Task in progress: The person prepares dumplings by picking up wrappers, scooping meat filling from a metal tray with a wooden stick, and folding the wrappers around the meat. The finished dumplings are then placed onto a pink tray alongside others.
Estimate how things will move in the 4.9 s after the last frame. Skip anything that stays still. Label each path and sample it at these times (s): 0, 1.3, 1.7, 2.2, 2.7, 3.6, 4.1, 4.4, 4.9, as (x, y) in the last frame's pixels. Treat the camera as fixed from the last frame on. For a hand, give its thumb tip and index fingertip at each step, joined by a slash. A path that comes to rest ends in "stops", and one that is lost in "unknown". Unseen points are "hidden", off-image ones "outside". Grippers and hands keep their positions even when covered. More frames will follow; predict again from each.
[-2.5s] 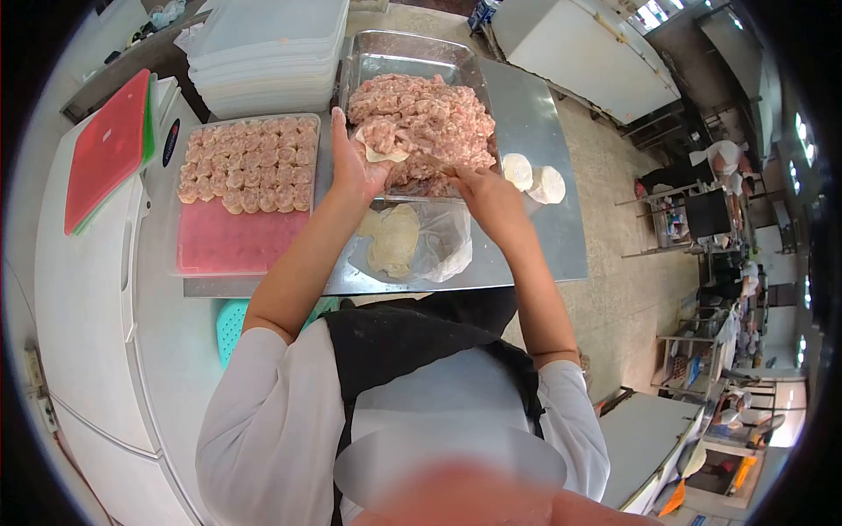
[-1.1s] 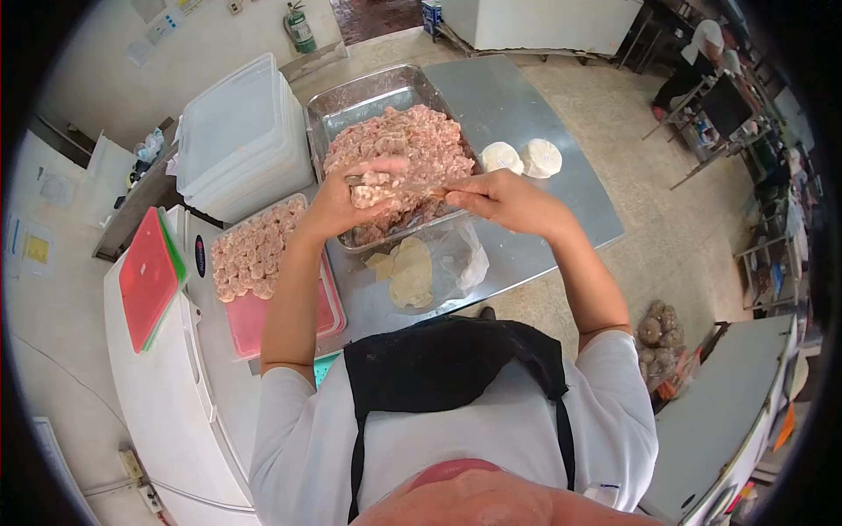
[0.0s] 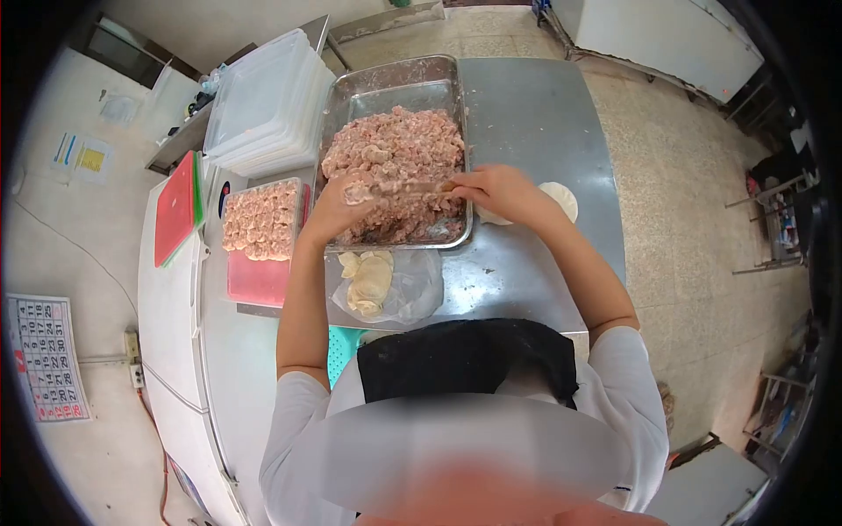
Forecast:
wooden spreading stick: (418, 187) (268, 259) (338, 254) (387, 255) (418, 242) (404, 226) (346, 239) (344, 230) (357, 206)
dumpling (round wrapper with meat): (360, 192) (264, 245) (243, 262) (247, 251) stops
dumpling (round wrapper with meat): hidden hidden hidden hidden hidden (362, 278) (345, 276) (339, 262) (329, 198)
left hand: (379, 208)/(373, 192) (262, 267)/(259, 249) (240, 274)/(230, 257) (246, 257)/(229, 234) (371, 289)/(370, 276) (353, 278)/(353, 270) (336, 270)/(343, 268) (329, 255)/(337, 251) (294, 195)/(322, 177)
right hand: (453, 204)/(444, 192) (295, 271)/(299, 259) (349, 288)/(355, 279) (409, 282)/(420, 275) (444, 239)/(450, 239) (430, 227)/(438, 228) (360, 246)/(368, 245) (353, 235)/(363, 232) (366, 225)/(368, 209)

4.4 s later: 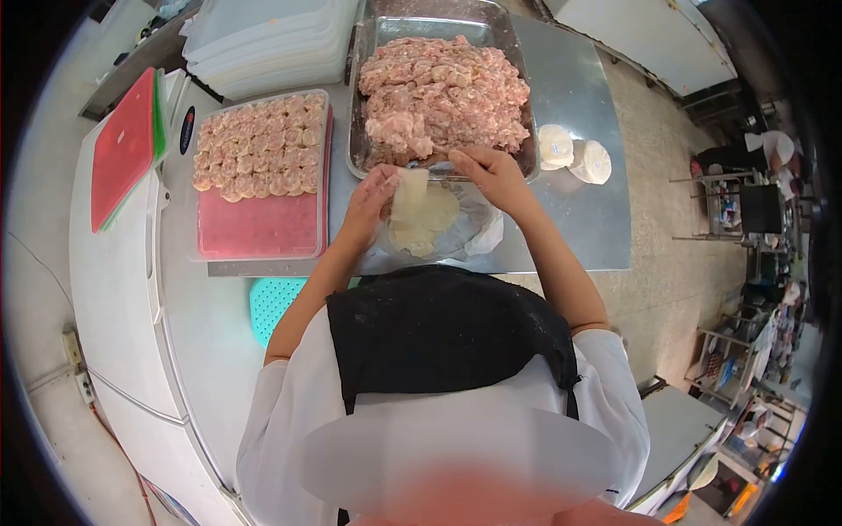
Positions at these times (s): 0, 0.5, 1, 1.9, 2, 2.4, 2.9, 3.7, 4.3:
wooden spreading stick: (432, 151) (467, 125) (512, 149) (513, 130) (524, 97) (525, 111) (501, 110) (484, 147) (438, 196)
dumpling (round wrapper with meat): (410, 192) (436, 107) (440, 126) (459, 122) (432, 100) (450, 117) (444, 110) (376, 153) (206, 211)
left hand: (399, 182)/(404, 179) (398, 93)/(427, 82) (403, 99)/(435, 86) (482, 145)/(478, 125) (461, 118)/(448, 97) (478, 131)/(457, 96) (467, 125)/(451, 103) (414, 176)/(398, 136) (215, 221)/(195, 201)
right hand: (455, 157)/(451, 157) (479, 148)/(476, 131) (558, 172)/(551, 154) (547, 142)/(530, 131) (556, 134)/(543, 120) (563, 131)/(548, 123) (532, 132)/(523, 119) (531, 173)/(523, 156) (459, 237)/(454, 227)

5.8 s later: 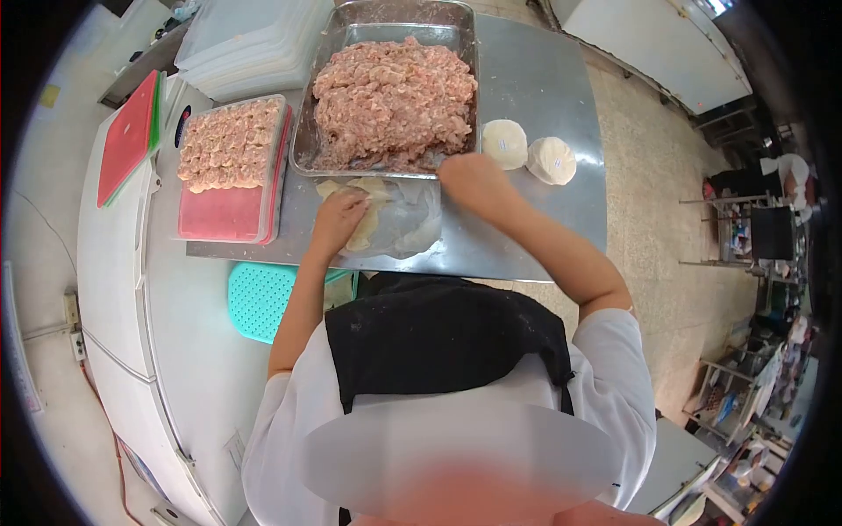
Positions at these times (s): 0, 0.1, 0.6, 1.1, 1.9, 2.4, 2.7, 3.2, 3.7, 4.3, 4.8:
wooden spreading stick: (428, 168) (438, 165) (439, 161) (330, 163) (403, 126) (436, 128) (426, 131) (444, 104) (397, 133) (339, 162) (343, 183)
dumpling (round wrapper with meat): (364, 210) (361, 196) (276, 178) (250, 169) (339, 114) (369, 109) (373, 127) (364, 106) (344, 123) (192, 193) (180, 186)
left hand: (366, 208)/(366, 201) (349, 200)/(350, 193) (262, 175)/(268, 166) (234, 162)/(244, 152) (290, 89)/(339, 79) (392, 118)/(386, 73) (389, 143)/(396, 105) (381, 114)/(375, 94) (359, 140)/(351, 103) (199, 209)/(191, 182) (186, 192)/(174, 174)
right hand: (457, 173)/(460, 174) (471, 165)/(474, 167) (471, 160)/(477, 162) (350, 164)/(366, 170) (438, 150)/(440, 135) (476, 141)/(463, 142) (460, 136)/(448, 126) (483, 119)/(475, 108) (437, 149)/(432, 132) (358, 192)/(361, 181) (350, 220)/(353, 210)

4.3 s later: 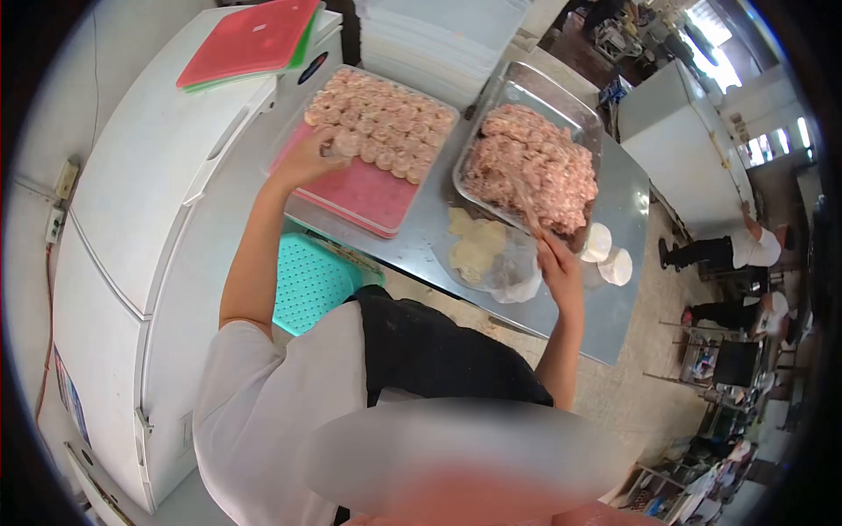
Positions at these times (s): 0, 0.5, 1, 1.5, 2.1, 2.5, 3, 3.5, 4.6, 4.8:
wooden spreading stick: (529, 210) (528, 229) (556, 230) (574, 243) (601, 237) (597, 239) (570, 246) (568, 248) (569, 245) (556, 239)
dumpling (round wrapper with meat): (345, 143) (307, 126) hidden hidden hidden hidden hidden hidden hidden hidden
dumpling (round wrapper with meat): hidden hidden hidden hidden (507, 249) (522, 252) (505, 246) (525, 257) (496, 200) (484, 189)
left hand: (353, 165)/(342, 132) (310, 136)/(307, 109) (321, 135)/(323, 109) (496, 250)/(499, 240) (505, 234)/(505, 223) (540, 231)/(546, 225) (515, 235)/(514, 227) (539, 249)/(552, 244) (492, 194)/(492, 177) (484, 184)/(483, 166)
right hand: (540, 243)/(536, 233) (528, 261)/(522, 253) (573, 257)/(574, 247) (587, 254)/(586, 256) (620, 247)/(618, 249) (613, 246)/(614, 251) (588, 260)/(587, 264) (584, 265)/(582, 270) (586, 259)/(585, 261) (575, 255)/(576, 257)

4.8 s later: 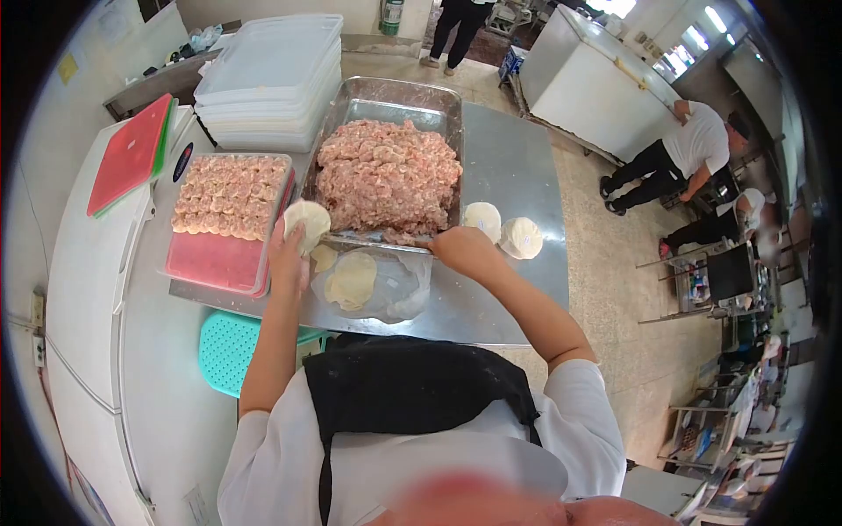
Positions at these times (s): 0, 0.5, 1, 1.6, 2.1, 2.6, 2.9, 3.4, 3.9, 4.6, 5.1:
wooden spreading stick: (414, 241) (389, 169) (387, 196) (437, 184) (431, 181) (423, 191) (422, 194) (395, 211) (276, 231) (357, 263) (347, 269)
dumpling (round wrapper with meat): (307, 225) (346, 161) (334, 163) (380, 153) (365, 185) (382, 179) (372, 185) (348, 200) (249, 215) (252, 255) (258, 247)
left hand: (301, 221)/(301, 203) (321, 149)/(343, 139) (298, 138)/(344, 133) (398, 164)/(383, 119) (381, 199)/(378, 176) (405, 199)/(403, 172) (390, 201)/(380, 176) (364, 229)/(364, 192) (256, 241)/(257, 211) (252, 265)/(246, 226) (231, 258)/(231, 218)
right hand: (442, 249)/(447, 251) (397, 183)/(387, 192) (411, 217)/(412, 204) (467, 193)/(453, 190) (455, 192)/(451, 180) (456, 200)/(447, 195) (455, 204)/(450, 191) (431, 230)/(430, 212) (305, 257)/(308, 242) (356, 303)/(357, 291) (354, 313)/(356, 300)

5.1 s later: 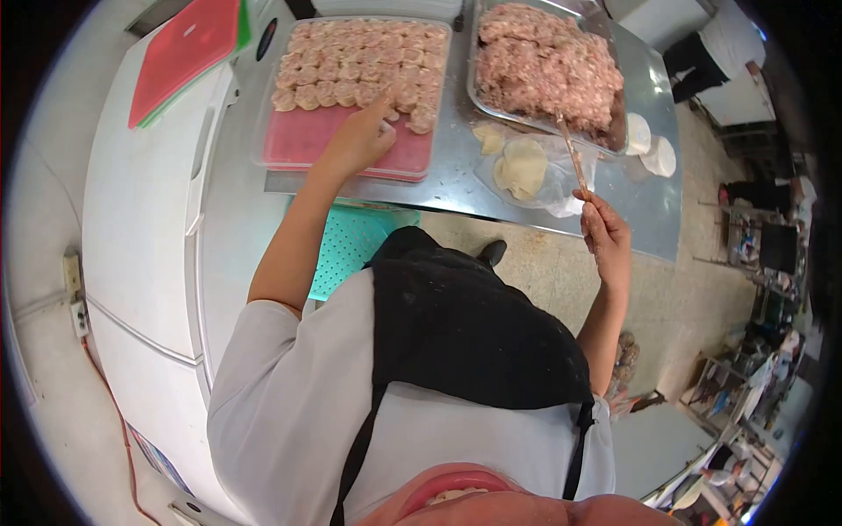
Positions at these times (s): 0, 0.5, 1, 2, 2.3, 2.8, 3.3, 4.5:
wooden spreading stick: (574, 158) (478, 117) (485, 111) (520, 132) (545, 141) (587, 128) (640, 133) (624, 130)
round dumpling wrapper: hidden hidden hidden hidden hidden hidden (549, 163) (526, 124)
left hand: (392, 133)/(391, 83) (295, 108)/(290, 87) (319, 103)/(314, 77) (381, 99)/(378, 74) (399, 106)/(397, 67) (415, 138)/(403, 89) (466, 127)/(452, 94) (511, 114)/(502, 104)
right hand: (585, 207)/(577, 192) (515, 165)/(513, 153) (523, 163)/(520, 152) (545, 177)/(542, 167) (566, 183)/(560, 173) (602, 168)/(596, 153) (667, 140)/(670, 148) (650, 139)/(649, 142)

